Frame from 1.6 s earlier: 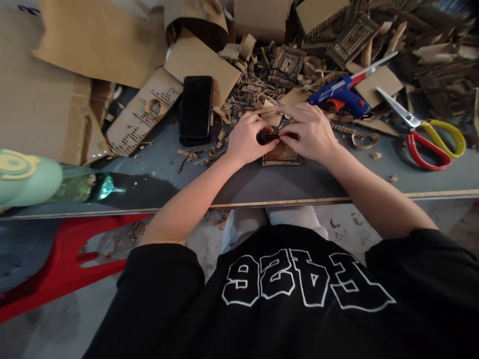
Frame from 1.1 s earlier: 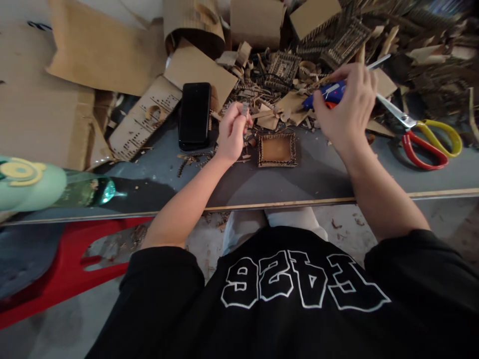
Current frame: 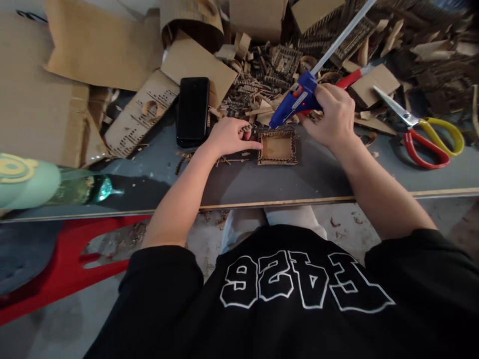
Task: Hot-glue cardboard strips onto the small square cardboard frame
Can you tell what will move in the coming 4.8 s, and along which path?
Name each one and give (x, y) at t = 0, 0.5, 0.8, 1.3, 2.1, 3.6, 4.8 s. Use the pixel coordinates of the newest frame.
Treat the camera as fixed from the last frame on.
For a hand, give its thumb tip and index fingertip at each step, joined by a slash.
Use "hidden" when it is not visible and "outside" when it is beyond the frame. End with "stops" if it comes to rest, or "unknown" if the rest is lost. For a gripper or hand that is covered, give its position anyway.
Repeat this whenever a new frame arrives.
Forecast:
blue hot glue gun: (298, 98) (289, 106) (291, 106) (302, 101) (294, 103) (308, 100) (339, 91)
thin corrugated cardboard strip: (246, 131) (248, 131) (248, 131) (249, 130) (248, 132) (248, 132) (270, 132)
left hand: (260, 148)/(243, 141) (262, 149)/(242, 141) (261, 150)/(242, 141) (261, 150)/(240, 141) (261, 149)/(241, 141) (263, 148)/(240, 140) (277, 158)/(261, 113)
right hand: (295, 115)/(299, 97) (297, 118)/(291, 97) (301, 115)/(290, 96) (313, 113)/(300, 94) (294, 116)/(293, 94) (317, 112)/(308, 97) (280, 124)/(280, 127)

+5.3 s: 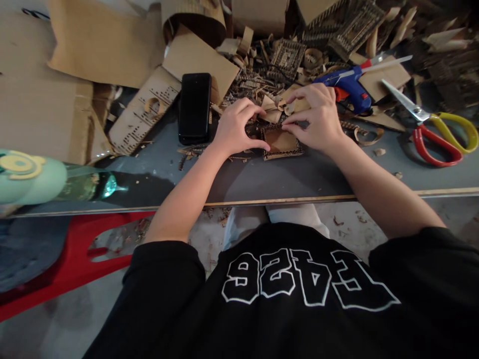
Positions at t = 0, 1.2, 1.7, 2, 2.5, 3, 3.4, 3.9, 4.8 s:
small square cardboard frame: (281, 142) (282, 142) (282, 142) (282, 142) (282, 142) (282, 142) (280, 144) (287, 151) (286, 150)
thin corrugated cardboard strip: (271, 126) (274, 127) (274, 127) (274, 126) (274, 126) (274, 126) (272, 129) (271, 148) (271, 149)
left hand: (275, 151)/(265, 118) (272, 150)/(267, 129) (272, 150)/(267, 129) (271, 152)/(268, 129) (271, 152)/(265, 130) (269, 152)/(267, 124) (274, 147)/(263, 132) (260, 129)/(264, 132) (234, 126)/(233, 124)
right hand: (278, 125)/(279, 128) (277, 126)/(273, 130) (278, 126)/(278, 133) (279, 125)/(276, 131) (280, 124)/(278, 132) (280, 122)/(276, 130) (287, 116)/(283, 114) (282, 131)/(274, 131) (288, 136)/(280, 125)

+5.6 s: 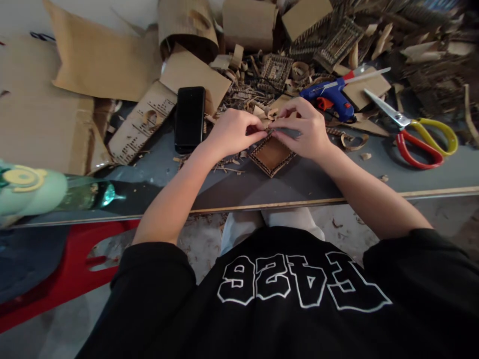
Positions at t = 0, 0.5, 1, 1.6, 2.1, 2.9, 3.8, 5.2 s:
thin corrugated cardboard strip: (268, 130) (270, 132) (268, 139) (269, 139) (266, 133) (268, 128) (268, 125) (258, 130)
left hand: (266, 134)/(262, 133) (267, 138)/(267, 130) (267, 151)/(264, 139) (273, 148)/(268, 146) (278, 153)/(267, 127) (276, 128)/(273, 124) (271, 125)/(268, 121) (251, 127)/(255, 132)
right hand: (273, 130)/(267, 128) (273, 134)/(269, 133) (270, 138)/(271, 138) (271, 138)/(270, 142) (268, 135)/(268, 136) (269, 134)/(266, 132) (268, 130)/(268, 128) (276, 119)/(274, 120)

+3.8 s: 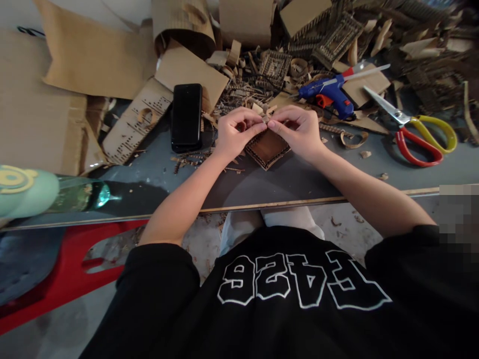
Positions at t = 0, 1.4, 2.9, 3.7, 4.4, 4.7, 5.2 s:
blue hot glue gun: (329, 92) (329, 92) (339, 58) (299, 97) (297, 98) (299, 95) (293, 104)
thin corrugated cardboard strip: (266, 123) (256, 128) (246, 130) stops
left hand: (269, 123)/(266, 119) (249, 125)/(253, 130) (262, 136)/(250, 137) (266, 133)/(255, 135) stops
right hand: (266, 127)/(266, 126) (274, 117)/(272, 118) (325, 88)/(343, 66) (301, 117)/(315, 103) (304, 114)/(302, 102) (307, 114)/(306, 104) (305, 100)/(294, 86)

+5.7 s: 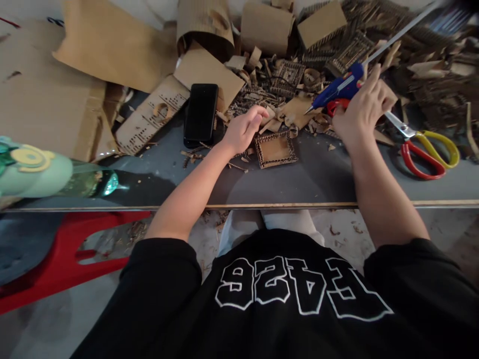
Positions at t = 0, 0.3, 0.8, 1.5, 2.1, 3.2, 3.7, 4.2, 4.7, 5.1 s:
thin corrugated cardboard strip: (262, 117) (263, 110) (279, 125) (283, 124) (283, 124) (286, 123) (285, 125) stops
left hand: (262, 118)/(268, 121) (263, 120)/(269, 108) (277, 129)/(275, 128) (283, 127)/(281, 125) (282, 124)/(283, 126) (285, 128)/(286, 128) (283, 129)/(282, 128) (283, 131)/(281, 132) (286, 133)/(284, 132) (282, 128)/(283, 126)
right hand: (338, 117)/(377, 68) (319, 98)/(328, 74) (280, 130)/(276, 125) (281, 129)/(281, 125) (283, 125)/(284, 122) (287, 127)/(283, 125) (288, 129)/(286, 129) (285, 129)/(280, 126) (286, 132)/(286, 129) (285, 131)/(289, 131)

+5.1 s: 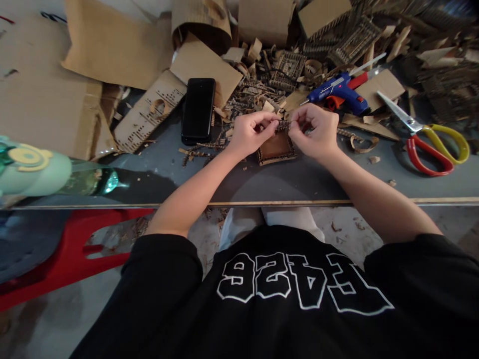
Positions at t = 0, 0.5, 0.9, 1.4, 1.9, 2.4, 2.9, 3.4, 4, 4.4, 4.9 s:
thin corrugated cardboard strip: (283, 123) (276, 116) (281, 119) (275, 128) (275, 129) stops
left hand: (280, 123)/(282, 121) (276, 119)/(276, 118) (280, 124)/(280, 118) (283, 149)/(277, 122) (281, 147)/(277, 126) (283, 145)/(277, 128) (284, 143)/(277, 132) (283, 141)/(277, 132) (279, 143)/(282, 134) (278, 140)/(283, 135) (262, 89)/(262, 108)
right hand: (284, 127)/(288, 127) (298, 105)/(301, 89) (278, 123)/(288, 123) (278, 127)/(280, 130) (282, 125)/(285, 134) (287, 130)/(275, 130) (287, 130)/(274, 125) (284, 131)/(279, 134) (285, 139)/(283, 134) (284, 140)/(283, 137) (286, 127)/(280, 130)

